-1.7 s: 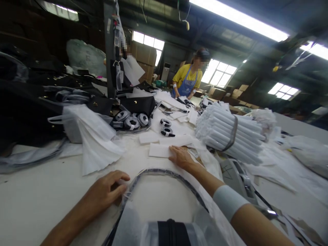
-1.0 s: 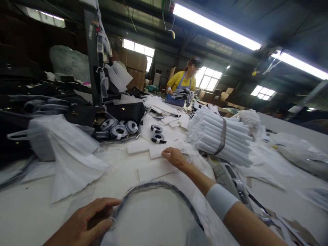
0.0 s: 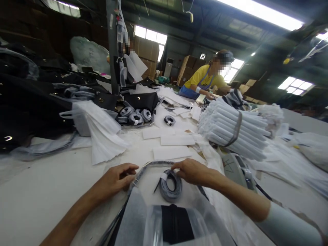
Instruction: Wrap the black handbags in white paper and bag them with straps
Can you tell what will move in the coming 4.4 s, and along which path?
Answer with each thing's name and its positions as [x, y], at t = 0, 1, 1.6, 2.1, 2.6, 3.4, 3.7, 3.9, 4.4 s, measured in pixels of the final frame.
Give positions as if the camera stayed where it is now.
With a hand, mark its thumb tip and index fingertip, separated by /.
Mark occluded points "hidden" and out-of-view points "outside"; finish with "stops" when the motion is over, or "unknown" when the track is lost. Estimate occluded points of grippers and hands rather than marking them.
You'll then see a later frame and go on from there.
coiled strap in plastic wrap: [171, 186] [161, 179] [156, 180] [155, 180] [154, 180] [154, 178] [153, 178] [153, 179] [153, 181]
black handbag wrapped in white paper: [172, 223] [169, 218] [173, 212] [182, 212] [180, 213] [198, 211] hidden hidden hidden
white foam strip: [172, 153] [172, 153] [172, 153] [174, 134] [160, 145] stops
left hand: [139, 182]/[142, 176] [164, 180]/[164, 172] [156, 177]/[162, 170] [157, 175]/[159, 173] [156, 175]/[159, 173] [158, 174]/[158, 171] [155, 176]/[155, 171] unknown
right hand: [183, 178]/[177, 177] [167, 177]/[166, 172] [180, 169]/[177, 170] [195, 152]/[192, 153] [204, 159]/[202, 158] [211, 150]/[210, 148] [216, 145]/[218, 142] unknown

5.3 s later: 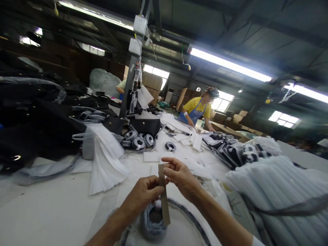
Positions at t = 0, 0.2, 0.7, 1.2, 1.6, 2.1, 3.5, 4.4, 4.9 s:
coiled strap in plastic wrap: [155, 220] [155, 220] [155, 220] [155, 220] [155, 220] [155, 220] [155, 219] [155, 213] [154, 216]
brown and white paper strip: [164, 194] [164, 199] [164, 188] [163, 195] [164, 181] [161, 188] [162, 221] [161, 217] [158, 209]
left hand: [170, 196]/[169, 198] [170, 196]/[169, 198] [171, 200]/[167, 198] [170, 196]/[168, 199] [166, 197]/[167, 193] [168, 197]/[167, 194] [158, 216]/[162, 202] [158, 211]/[163, 203] [158, 206]/[160, 199]
right hand: [166, 179]/[165, 168] [165, 185]/[165, 177] [166, 190]/[168, 173] [167, 187]/[167, 174] [173, 179]/[170, 176] [170, 184]/[169, 178] [182, 242]/[173, 244] [166, 221]/[164, 226] [164, 211]/[159, 211]

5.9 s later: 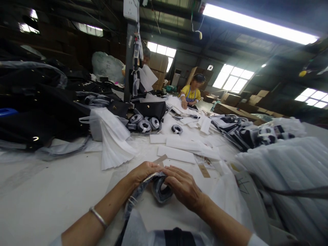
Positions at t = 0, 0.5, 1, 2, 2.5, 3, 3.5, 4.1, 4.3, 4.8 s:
black handbag wrapped in white paper: [172, 237] [176, 235] [177, 238] [174, 243] stops
brown and white paper strip: hidden hidden hidden [168, 183] [168, 182] [169, 180] [170, 182] [165, 178] [164, 178] [161, 180]
right hand: [172, 188]/[167, 189] [173, 187]/[169, 189] [173, 183]/[169, 187] [173, 188]/[172, 189] [174, 189]/[172, 189] [176, 191]/[172, 188] [176, 193]/[171, 188] [175, 185]/[171, 187] [170, 181]/[170, 182] [170, 183]/[167, 184]

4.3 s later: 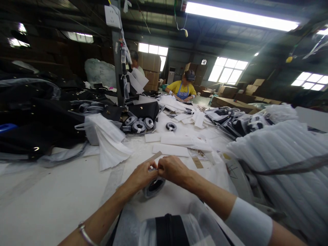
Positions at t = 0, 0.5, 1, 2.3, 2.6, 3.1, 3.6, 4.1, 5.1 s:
coiled strap in plastic wrap: [154, 185] [151, 185] [148, 184] [154, 177] [154, 175] [152, 179] [150, 180] [150, 180] [158, 180]
black handbag wrapped in white paper: [168, 230] [167, 229] [166, 231] [191, 233] [188, 233] [168, 245] [162, 242] [163, 241] outside
brown and white paper strip: [157, 174] [155, 176] [150, 169] [156, 166] [156, 165] [153, 167] [152, 169] [153, 169] [157, 171]
left hand: [163, 180]/[162, 178] [159, 176]/[158, 177] [157, 178]/[155, 175] [161, 175]/[153, 168] [159, 174]/[153, 168] [159, 178]/[156, 172] [156, 181]/[155, 174] [156, 182]/[156, 175] [146, 214]/[147, 184]
right hand: [163, 176]/[163, 177] [163, 178]/[161, 180] [152, 201]/[154, 174] [287, 210]/[278, 210] [293, 238]/[291, 243] [198, 201]/[193, 202] [156, 179]/[159, 189] [156, 182]/[161, 192] [174, 209]/[171, 182]

